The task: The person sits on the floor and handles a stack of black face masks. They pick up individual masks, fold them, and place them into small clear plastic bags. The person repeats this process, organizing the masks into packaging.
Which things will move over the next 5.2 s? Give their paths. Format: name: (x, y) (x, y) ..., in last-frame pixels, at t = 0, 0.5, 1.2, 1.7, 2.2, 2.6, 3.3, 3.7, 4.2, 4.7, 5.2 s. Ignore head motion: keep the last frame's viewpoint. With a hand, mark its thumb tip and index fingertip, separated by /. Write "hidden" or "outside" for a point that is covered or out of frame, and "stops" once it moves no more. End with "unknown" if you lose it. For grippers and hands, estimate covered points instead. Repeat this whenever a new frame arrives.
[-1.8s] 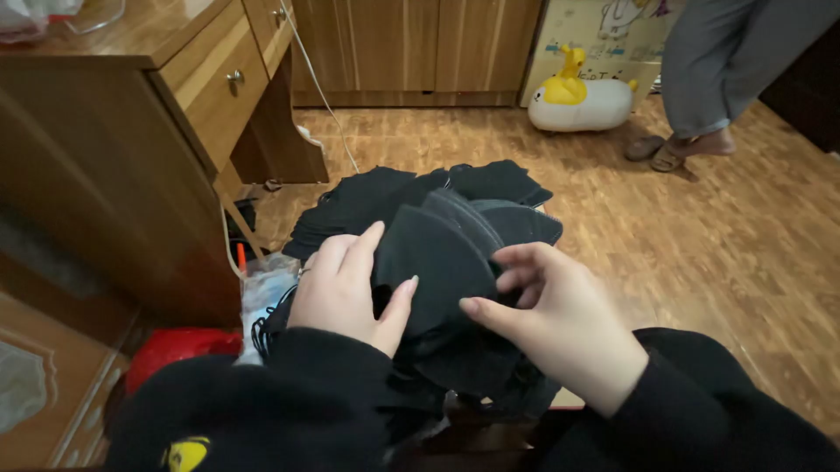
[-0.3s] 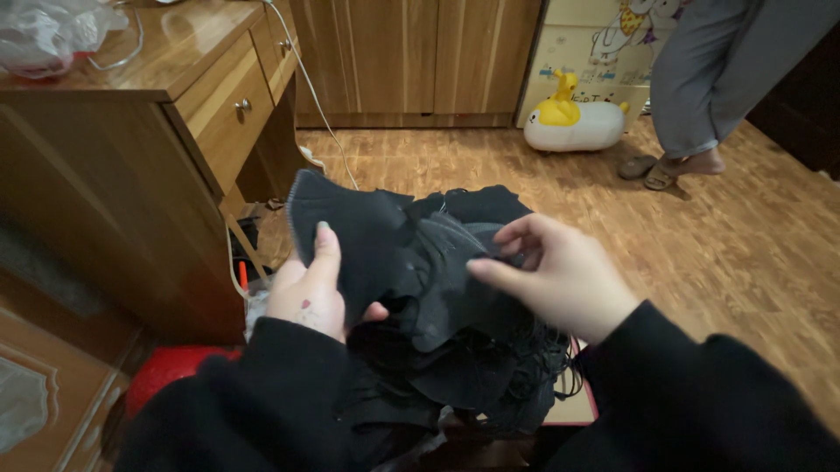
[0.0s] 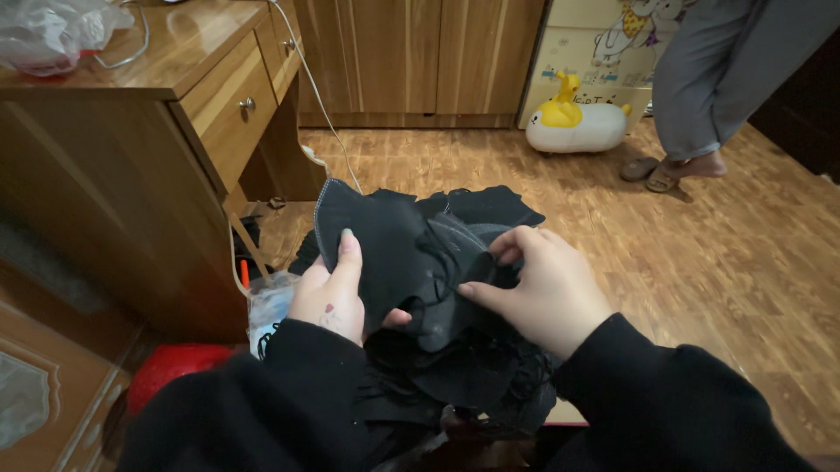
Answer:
stack of black face masks: (374, 249) (375, 250) (362, 250) (364, 251) (362, 236) (432, 240) (457, 269) (460, 276) (388, 244) (352, 249) (357, 250)
black face mask: (466, 282) (472, 274) (474, 270) (473, 271) (558, 175) (503, 274) (476, 269) (469, 276) hidden hidden hidden
left hand: (345, 229)/(362, 250) (344, 228)/(371, 249) (331, 228)/(351, 259) (340, 225)/(352, 246) (332, 215)/(370, 247) (445, 238)/(454, 261) (456, 239)/(474, 254) (462, 251)/(470, 260) (372, 225)/(396, 246) (319, 229)/(342, 275) (332, 224)/(338, 250)
right hand: (464, 290)/(495, 261) (468, 294)/(505, 269) (479, 273)/(508, 245) (481, 275)/(507, 255) (611, 143)/(575, 149) (502, 215)/(506, 213) (487, 227)/(481, 211) (480, 230)/(477, 224) (492, 246)/(489, 228) (479, 286)/(512, 259) (480, 292)/(514, 266)

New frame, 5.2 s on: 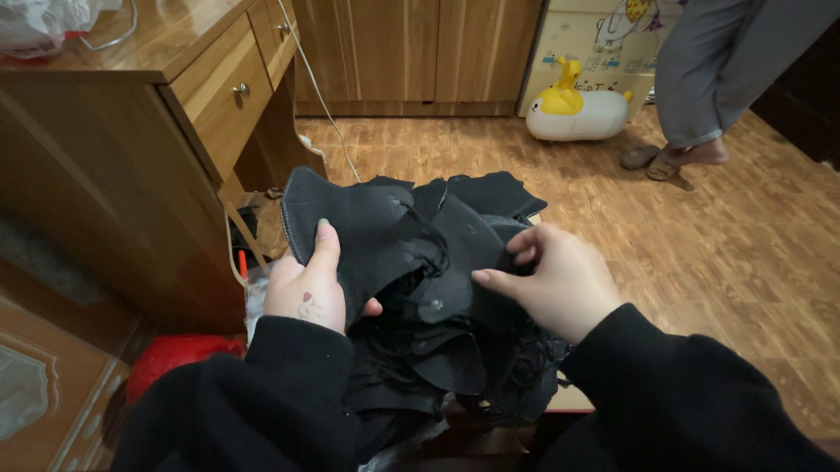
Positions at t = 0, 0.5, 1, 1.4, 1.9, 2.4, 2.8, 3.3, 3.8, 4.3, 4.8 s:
stack of black face masks: (354, 239) (343, 235) (403, 219) (389, 229) (456, 250) (461, 250) (458, 258) (384, 232) (365, 230) (376, 231) (423, 212)
black face mask: (472, 262) (514, 193) (486, 260) (472, 224) (469, 253) (470, 254) hidden hidden hidden hidden hidden
black face mask: hidden hidden hidden hidden hidden hidden hidden (477, 273) (474, 266) (554, 170) (490, 247)
left hand: (329, 212)/(335, 240) (318, 214)/(349, 258) (420, 219)/(425, 247) (392, 206)/(423, 242) (455, 224)/(465, 253) (453, 236)/(461, 259) (449, 226)/(457, 273) (348, 202)/(386, 246) (327, 202)/(364, 252) (341, 202)/(388, 256) (398, 180)/(444, 243)
right hand: (480, 281)/(514, 255) (564, 169)/(579, 175) (494, 209)/(491, 200) (518, 197)/(523, 191) (475, 207)/(467, 198) (484, 184)/(478, 167) (459, 222)/(439, 163) (493, 246)/(510, 233) (481, 278)/(511, 278) (590, 131)/(574, 126) (486, 198)/(491, 193)

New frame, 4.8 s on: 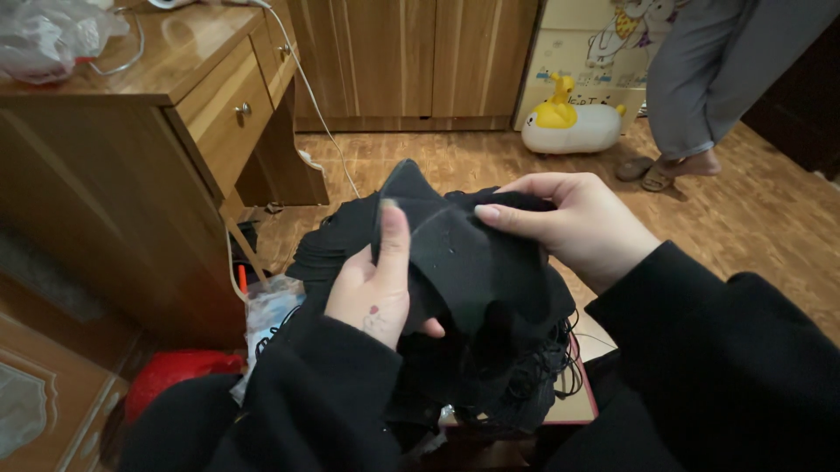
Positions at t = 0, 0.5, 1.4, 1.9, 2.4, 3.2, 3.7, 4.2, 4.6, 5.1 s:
stack of black face masks: (417, 229) (410, 250) (459, 260) (459, 255) (456, 263) (383, 253) (379, 251) (402, 242) (427, 236) (396, 248)
black face mask: (483, 262) (481, 200) (469, 259) hidden hidden hidden hidden hidden hidden hidden
black face mask: hidden hidden hidden hidden hidden (496, 281) (496, 281) (554, 275) (490, 278) (476, 219)
left hand: (393, 200)/(439, 258) (384, 202)/(423, 249) (446, 232)/(464, 254) (452, 239)/(461, 271) (447, 239)/(452, 270) (353, 225)/(373, 248) (346, 232)/(369, 238) (380, 223)/(399, 269) (430, 239)/(440, 274) (380, 218)/(417, 248)
right hand: (479, 214)/(484, 210) (517, 180)/(510, 164) (466, 225)/(462, 209) (469, 223)/(449, 206) (470, 250)/(456, 209) (514, 278)/(545, 252) (518, 336)/(532, 279) (539, 231)/(541, 223) (447, 247)/(459, 207) (514, 189)/(513, 179)

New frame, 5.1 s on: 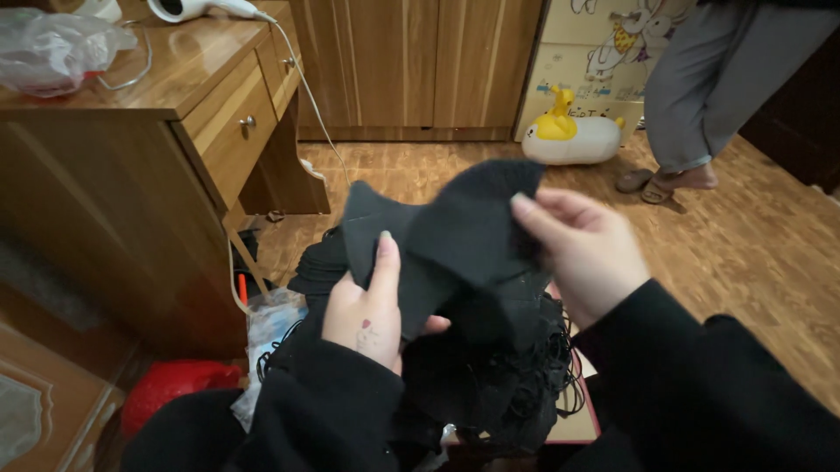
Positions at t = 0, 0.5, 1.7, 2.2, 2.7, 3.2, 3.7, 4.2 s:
stack of black face masks: (400, 262) (456, 272) (456, 277) (395, 246) (386, 253) (386, 260) (383, 260) (403, 258)
black face mask: (479, 233) (467, 272) hidden hidden hidden hidden hidden hidden
black face mask: hidden hidden hidden (491, 296) (496, 296) (503, 292) (571, 234) (478, 251)
left hand: (385, 233)/(420, 262) (390, 229)/(463, 256) (475, 269)/(473, 282) (376, 220)/(396, 278) (371, 224)/(375, 270) (371, 230)/(374, 268) (364, 231)/(389, 259) (368, 209)/(444, 255)
right hand: (518, 205)/(516, 194) (466, 220)/(456, 201) (431, 253)/(421, 213) (497, 245)/(487, 227) (514, 298)/(550, 264) (517, 283)/(542, 274) (592, 191)/(597, 200) (491, 200)/(481, 192)

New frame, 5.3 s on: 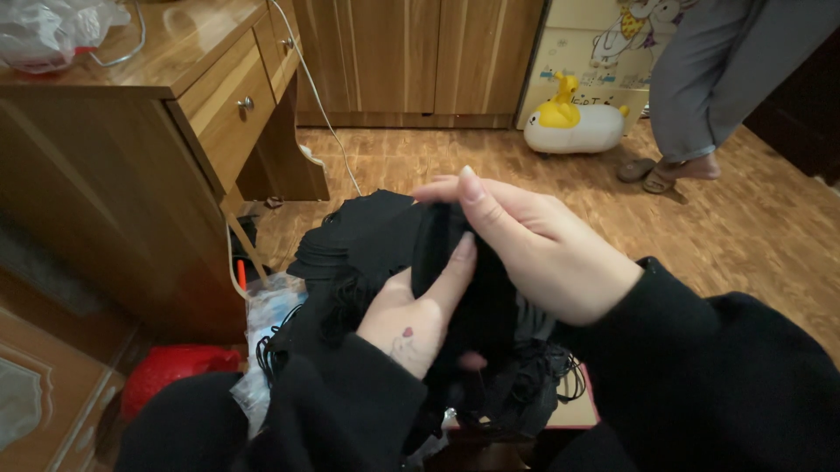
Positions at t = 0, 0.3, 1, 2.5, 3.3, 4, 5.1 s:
stack of black face masks: (462, 275) (466, 270) (421, 258) (404, 247) (423, 259) (457, 269) (394, 245)
black face mask: hidden hidden hidden (532, 302) (495, 242) (465, 268) hidden
left hand: (474, 239)/(488, 262) (439, 220)/(475, 247) (381, 212)/(430, 246) (366, 212)/(404, 242) (401, 215)/(444, 262) (453, 248)/(470, 256) (379, 222)/(403, 249)
right hand: (465, 181)/(412, 201) (464, 242)/(444, 181) (470, 289)/(459, 330) (542, 287)/(553, 276) (518, 184)/(525, 191) (465, 210)/(477, 200) (514, 233)/(507, 223)

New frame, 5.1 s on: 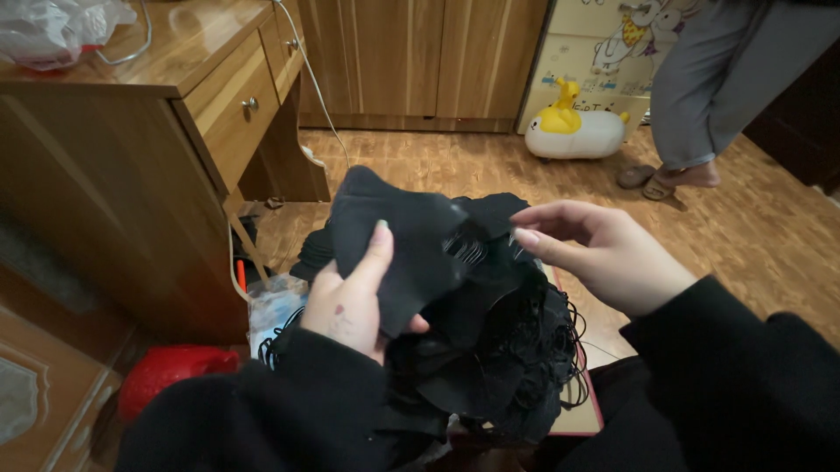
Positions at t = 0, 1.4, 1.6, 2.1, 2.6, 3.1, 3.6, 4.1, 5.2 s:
stack of black face masks: (400, 246) (405, 251) (418, 257) (408, 265) (450, 272) (437, 277) (464, 269) (468, 272) (435, 265)
black face mask: hidden (628, 133) (591, 147) (447, 213) (506, 259) (483, 243) (472, 269) hidden hidden
left hand: (386, 223)/(409, 251) (391, 224)/(417, 243) (404, 229)/(438, 253) (427, 236)/(443, 258) (480, 266)/(484, 303) (395, 212)/(484, 246) (477, 251)/(479, 277) (480, 257)/(477, 295) (420, 234)/(444, 277)
right hand: (520, 237)/(512, 227) (680, 154)/(698, 155) (651, 167)/(661, 165) (473, 286)/(487, 293) (517, 235)/(531, 248) (515, 203)/(503, 192) (484, 228)/(485, 220) (497, 212)/(505, 164) (513, 188)/(527, 198)

